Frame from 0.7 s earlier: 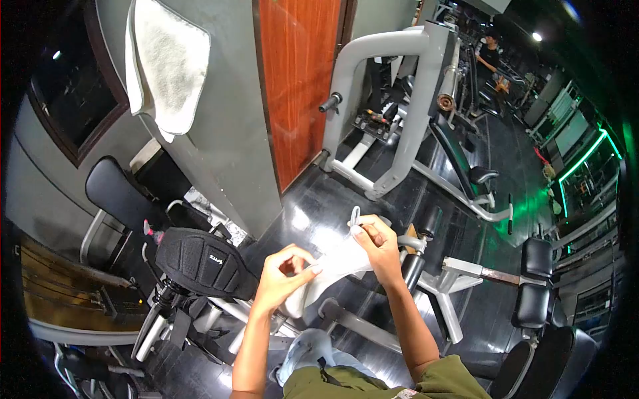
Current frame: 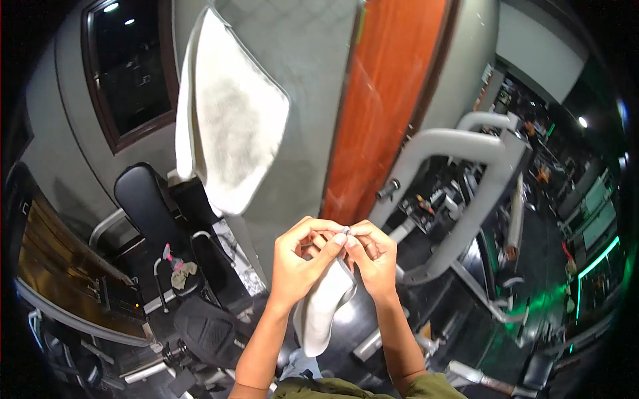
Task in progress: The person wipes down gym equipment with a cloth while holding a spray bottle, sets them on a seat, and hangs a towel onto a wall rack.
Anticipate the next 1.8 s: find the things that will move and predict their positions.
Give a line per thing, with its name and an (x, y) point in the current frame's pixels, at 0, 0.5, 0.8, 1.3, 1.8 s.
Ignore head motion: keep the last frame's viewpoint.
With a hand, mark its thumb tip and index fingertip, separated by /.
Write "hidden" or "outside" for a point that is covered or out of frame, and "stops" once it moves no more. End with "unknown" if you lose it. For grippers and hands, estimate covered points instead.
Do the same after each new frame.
white towel with gray trim: (323, 299) (228, 132) (201, 100) (212, 74) (229, 78)
left hand: (341, 236)/(339, 230) (224, 60)/(221, 61) outside outside outside
right hand: (344, 238)/(341, 233) (234, 63)/(235, 58) outside outside outside

